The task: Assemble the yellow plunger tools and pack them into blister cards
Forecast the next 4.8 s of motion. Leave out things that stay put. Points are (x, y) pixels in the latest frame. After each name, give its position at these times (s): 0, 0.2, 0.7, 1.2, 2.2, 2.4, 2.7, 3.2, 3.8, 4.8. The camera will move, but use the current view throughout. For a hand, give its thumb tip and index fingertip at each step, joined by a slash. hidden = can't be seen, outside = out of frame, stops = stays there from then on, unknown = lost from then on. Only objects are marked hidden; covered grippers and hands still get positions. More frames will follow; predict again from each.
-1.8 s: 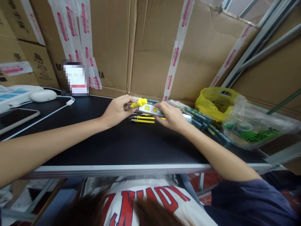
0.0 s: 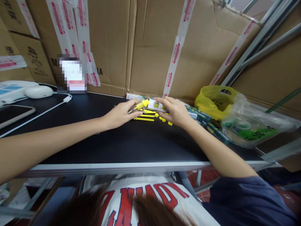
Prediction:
clear tube spring scale with yellow caps: (140, 105) (140, 107) (138, 114) (140, 113) (136, 114) (138, 112) (142, 108) stops
long white and green carton: (168, 109) (170, 109) (169, 113) (170, 115) (165, 121) (167, 119) (169, 115) stops
left hand: (143, 113)/(140, 109) (142, 114)/(139, 113) (140, 124)/(136, 116) (139, 127)/(147, 109) (143, 118)/(140, 114) (141, 116)/(142, 105) (135, 114)/(136, 107) (135, 103)/(134, 104) (138, 108)/(134, 113) (139, 111)/(136, 111)
right hand: (157, 111)/(154, 100) (158, 111)/(153, 100) (152, 119)/(145, 113) (149, 122)/(146, 117) (147, 123)/(146, 114) (150, 120)/(149, 112) (154, 116)/(153, 108) stops

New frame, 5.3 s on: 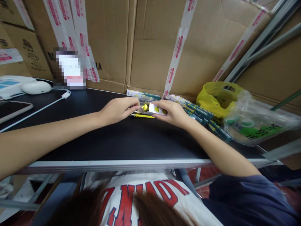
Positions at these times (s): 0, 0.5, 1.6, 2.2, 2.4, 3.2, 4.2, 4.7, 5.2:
long white and green carton: (168, 112) (164, 117) (164, 116) (165, 115) (164, 115) (152, 107) (146, 102) (145, 102) (144, 100)
left hand: (139, 108)/(137, 109) (142, 112)/(142, 114) (143, 114)/(143, 116) (140, 114)/(142, 110) (142, 117)/(142, 114) (133, 100)/(131, 95) (126, 94)/(127, 92) (127, 89)/(125, 90) (123, 85)/(122, 89)
right hand: (154, 115)/(150, 104) (148, 122)/(145, 109) (149, 121)/(145, 108) (149, 120)/(148, 108) (149, 121)/(147, 110) (152, 115)/(153, 106) (156, 114)/(154, 106) stops

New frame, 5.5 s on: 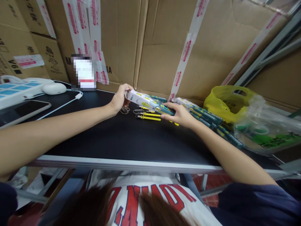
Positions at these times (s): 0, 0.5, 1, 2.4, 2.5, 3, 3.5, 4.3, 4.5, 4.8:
long white and green carton: (150, 104) (151, 106) (153, 109) (156, 101) (156, 101) (153, 100) (152, 96) (152, 94) (151, 97) (152, 90)
left hand: (127, 82)/(132, 93) (133, 89)/(137, 98) (143, 116)/(145, 98) (138, 103)/(135, 106) (138, 103)/(136, 106) (137, 103)/(138, 95) (136, 100)/(134, 90) (131, 91)/(130, 87) (131, 91)/(130, 90) (134, 85)/(135, 86)
right hand: (161, 116)/(160, 107) (161, 117)/(160, 107) (161, 119)/(158, 110) (180, 93)/(183, 96) (179, 94)/(182, 97) (176, 95)/(179, 102) (173, 105)/(182, 104) (172, 103)/(179, 97) (168, 107)/(171, 102) (168, 101)/(168, 96)

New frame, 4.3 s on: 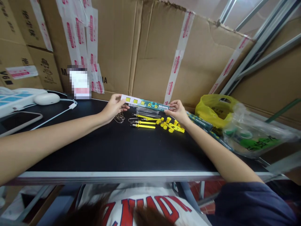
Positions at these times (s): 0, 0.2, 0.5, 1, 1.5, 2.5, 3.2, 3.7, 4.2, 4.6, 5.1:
small yellow end cap: hidden hidden hidden hidden hidden hidden (162, 124) (164, 124) (156, 122) stops
left hand: (126, 100)/(125, 96) (125, 100)/(125, 99) (129, 94)/(130, 95) (135, 108)/(138, 107) (132, 110)/(134, 108) (144, 129)/(145, 126) (142, 123)/(142, 123) (140, 126)/(141, 125) (140, 129)/(142, 127) (141, 127)/(143, 125) (142, 123)/(143, 122)
right hand: (165, 111)/(171, 105) (162, 115)/(164, 109) (161, 109)/(161, 104) (161, 108)/(160, 105) (158, 112)/(157, 108) (165, 115)/(164, 117) (162, 126)/(162, 125) (165, 127)/(162, 123) (155, 122)/(158, 122) stops

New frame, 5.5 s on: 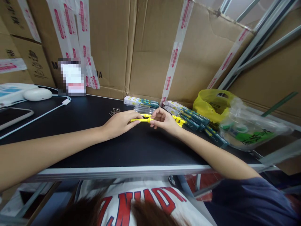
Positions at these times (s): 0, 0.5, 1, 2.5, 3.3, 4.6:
yellow plunger rod with spring: (140, 120) (134, 127) (134, 102) (126, 96) (134, 119) (133, 115)
small yellow end cap: (150, 120) (141, 128) hidden hidden hidden hidden
left hand: (139, 121)/(141, 120) (142, 131)/(143, 124) (127, 107)/(130, 109) (127, 98)/(128, 101) (140, 127)/(135, 125) (139, 118)/(134, 121)
right hand: (150, 123)/(154, 117) (145, 130)/(144, 128) (144, 116)/(143, 114) (119, 106)/(118, 107) (141, 118)/(145, 117) (142, 114)/(144, 115)

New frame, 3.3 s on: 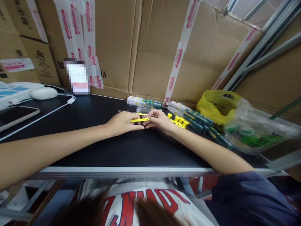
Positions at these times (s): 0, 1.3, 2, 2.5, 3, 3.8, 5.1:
left hand: (144, 128)/(138, 125) (143, 118)/(138, 122) (144, 124)/(145, 125) (143, 124)/(141, 129) (142, 126)/(139, 131) (142, 126)/(138, 131) (141, 127)/(141, 130)
right hand: (144, 119)/(149, 117) (146, 115)/(148, 116) (149, 122)/(153, 124) (150, 124)/(153, 125) (148, 126)/(150, 127) stops

